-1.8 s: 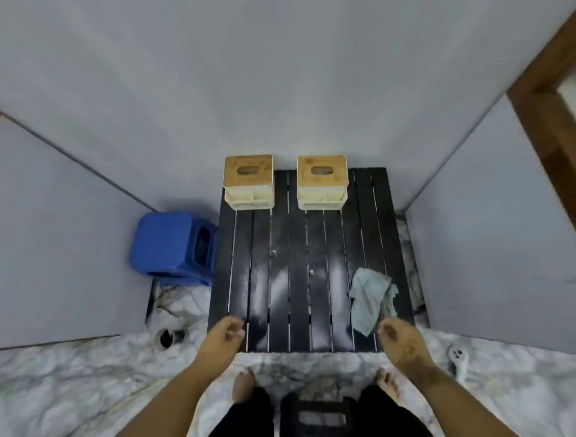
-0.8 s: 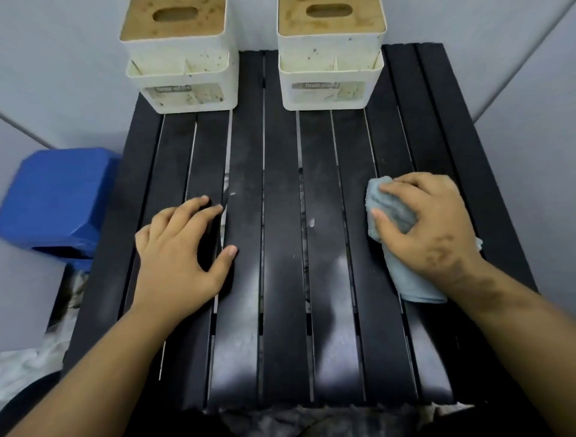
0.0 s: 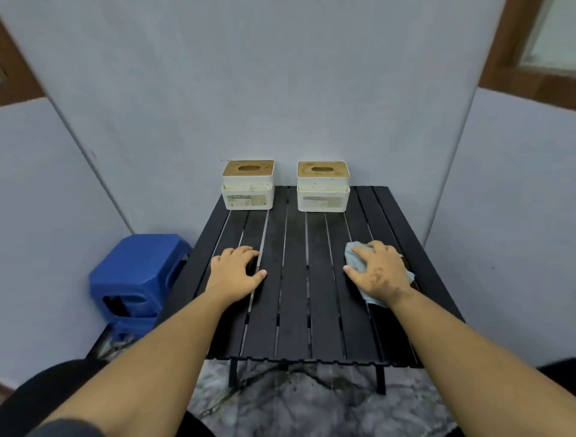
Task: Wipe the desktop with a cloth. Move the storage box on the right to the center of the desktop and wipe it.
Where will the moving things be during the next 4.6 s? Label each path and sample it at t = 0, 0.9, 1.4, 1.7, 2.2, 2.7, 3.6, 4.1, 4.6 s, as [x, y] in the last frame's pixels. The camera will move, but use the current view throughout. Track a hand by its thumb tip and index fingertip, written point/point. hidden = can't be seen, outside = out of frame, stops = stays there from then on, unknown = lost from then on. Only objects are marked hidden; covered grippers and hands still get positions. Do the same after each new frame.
light blue cloth: [367, 270] [368, 218] [353, 190] [349, 191] [362, 224] [365, 284] [358, 257] [351, 262] [328, 248]
white storage box with wooden lid: [323, 187] [323, 187] [322, 187] [322, 187] [322, 217] [317, 265] [316, 270] stops
left hand: [265, 271]/[259, 254] [301, 205]/[290, 185] [317, 196]/[307, 171] [317, 195]/[307, 171] [318, 231]/[306, 195] [307, 296]/[294, 242] [305, 302]/[291, 250] [298, 288]/[281, 246] [300, 290]/[286, 248]
right hand: [345, 268]/[353, 253] [361, 205]/[367, 194] [339, 189]/[350, 166] [332, 200]/[340, 170] [339, 237]/[351, 194] [335, 302]/[353, 244] [336, 247]/[340, 232] [333, 259]/[333, 242] [309, 238]/[308, 226]

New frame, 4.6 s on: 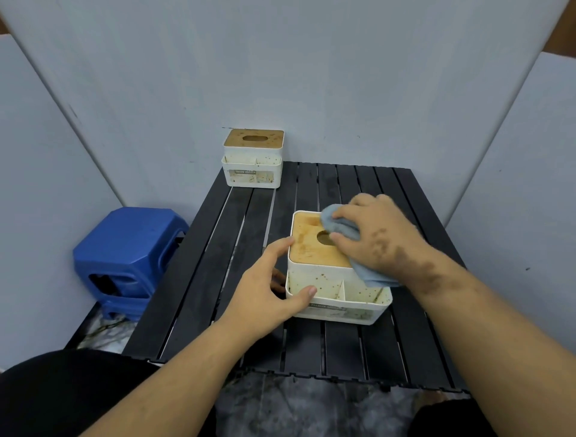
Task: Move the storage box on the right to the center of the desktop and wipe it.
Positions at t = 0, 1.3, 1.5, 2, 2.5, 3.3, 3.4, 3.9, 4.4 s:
light blue cloth: [353, 243] [358, 272] [347, 268] [336, 265] [340, 255] [347, 255] [354, 253] [355, 250] [362, 245]
left hand: [315, 293]/[301, 241] [316, 294]/[298, 238] [317, 294]/[299, 240] [316, 294]/[298, 238] [313, 291]/[297, 283] [321, 295]/[300, 250] [323, 294]/[304, 250] [318, 292]/[310, 278] [316, 292]/[310, 285]
right hand: [329, 229]/[327, 213] [340, 280]/[325, 258] [323, 274]/[312, 254] [314, 270]/[301, 260] [319, 252]/[306, 235] [327, 255]/[315, 238] [332, 247]/[321, 232] [332, 246]/[320, 232] [343, 241]/[328, 226]

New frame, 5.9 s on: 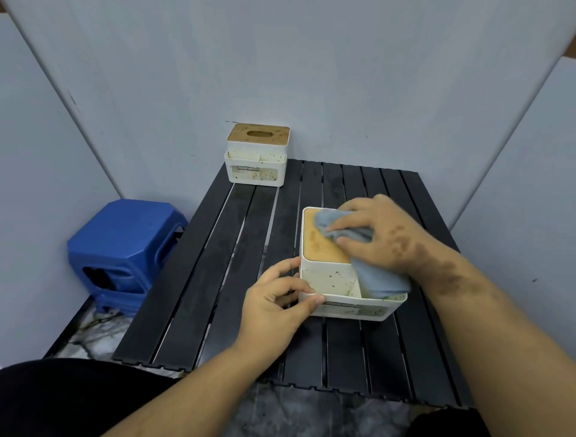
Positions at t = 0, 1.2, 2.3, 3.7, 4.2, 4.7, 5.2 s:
light blue cloth: [362, 252] [351, 278] [374, 237] [428, 305] [433, 311] [416, 260] [417, 270]
white storage box with wooden lid: [347, 264] [351, 267] [352, 266] [359, 272] [363, 269] [347, 269] [355, 276]
left hand: [321, 298]/[316, 296] [318, 300]/[318, 300] [320, 299]/[316, 301] [327, 302]/[321, 277] [321, 301]/[342, 250] [319, 287]/[309, 266] [324, 302]/[308, 256]
right hand: [334, 236]/[322, 230] [328, 248]/[318, 242] [351, 218]/[343, 217] [407, 292]/[406, 263] [410, 300]/[410, 271] [387, 247]/[379, 231] [391, 250]/[384, 235]

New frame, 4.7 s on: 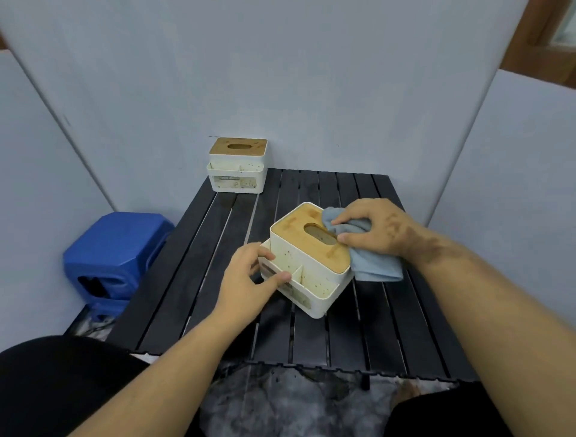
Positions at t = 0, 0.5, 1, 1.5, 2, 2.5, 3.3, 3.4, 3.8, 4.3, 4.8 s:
light blue cloth: [364, 248] [367, 257] [378, 282] [376, 278] [313, 257] [309, 237] [314, 227] [314, 237] [321, 235] stops
white storage box with wooden lid: [308, 259] [317, 266] [316, 254] [319, 260] [269, 242] [262, 240] [267, 240] [265, 242] [270, 241] stops
left hand: [286, 277]/[274, 258] [291, 291]/[278, 251] [300, 242]/[286, 213] [325, 288]/[300, 225] [271, 259]/[263, 202] [262, 259]/[259, 206] [264, 263]/[266, 208] [264, 264]/[267, 209] [267, 266]/[270, 211] stops
right hand: [339, 238]/[334, 225] [345, 241]/[340, 229] [360, 252]/[358, 237] [361, 248]/[356, 230] [301, 235]/[299, 214] [288, 221]/[296, 203] [294, 221]/[299, 203] [293, 235]/[292, 211] [297, 228]/[305, 217] [302, 231]/[299, 207] [303, 223]/[302, 193]

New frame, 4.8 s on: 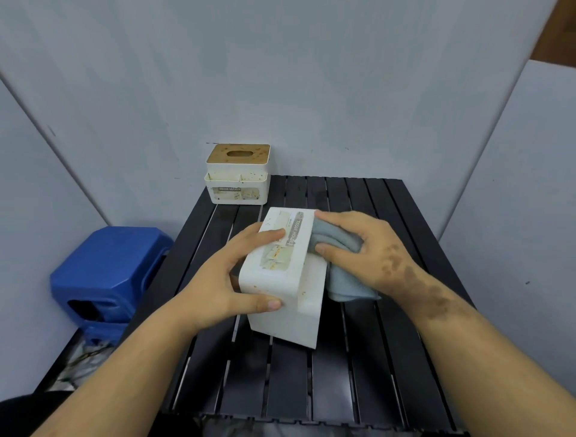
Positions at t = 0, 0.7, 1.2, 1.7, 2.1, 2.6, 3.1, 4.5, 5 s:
light blue cloth: [342, 261] [340, 269] [330, 293] [335, 316] [333, 316] [347, 327] [389, 297] [361, 289] [346, 325]
white storage box with wooden lid: [284, 276] [280, 276] [281, 278] [280, 282] [283, 284] [284, 284] [287, 283] [295, 287] [293, 290]
left hand: [280, 306]/[283, 234] [277, 301]/[280, 233] [279, 300]/[283, 234] [279, 301]/[283, 236] [283, 301]/[285, 236] [281, 305]/[285, 238] [282, 308]/[288, 241] [288, 311]/[294, 240] [288, 309]/[295, 239]
right hand: [319, 249]/[316, 212] [316, 258]/[307, 219] [305, 280]/[304, 242] [303, 313]/[298, 268] [311, 316]/[310, 292] [323, 332]/[315, 303] [373, 290]/[361, 277] [341, 285]/[333, 256] [324, 322]/[312, 281]

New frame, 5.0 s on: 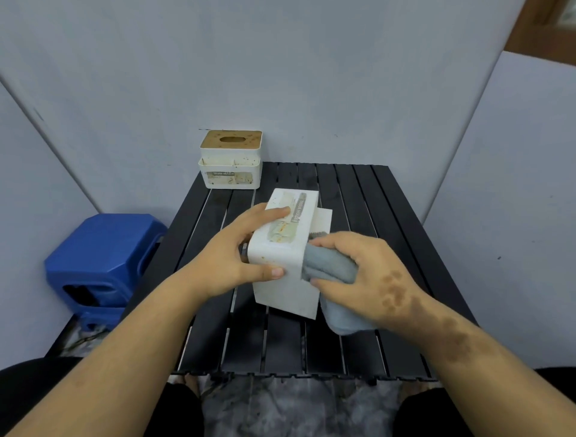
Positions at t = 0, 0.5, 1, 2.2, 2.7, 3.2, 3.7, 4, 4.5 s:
light blue cloth: [335, 284] [332, 232] [316, 201] [337, 268] [323, 248] [297, 254] [293, 256] [297, 272] [302, 274]
white storage box with wooden lid: [288, 252] [291, 257] [292, 254] [290, 251] [287, 242] [279, 243] [282, 243] [287, 241] [290, 241]
left hand: [284, 272]/[289, 211] [291, 275]/[288, 213] [295, 268]/[290, 222] [302, 182]/[325, 176] [298, 206]/[318, 202] [296, 208]/[313, 204] [301, 209]/[318, 205] [298, 209]/[313, 205] [301, 211]/[313, 207]
right hand: [316, 282]/[305, 247] [314, 222]/[307, 186] [295, 194]/[280, 178] [324, 264]/[307, 230] [317, 254]/[295, 221] [292, 258]/[263, 240] [289, 260]/[265, 240] [292, 292]/[268, 266] [300, 294]/[278, 265]

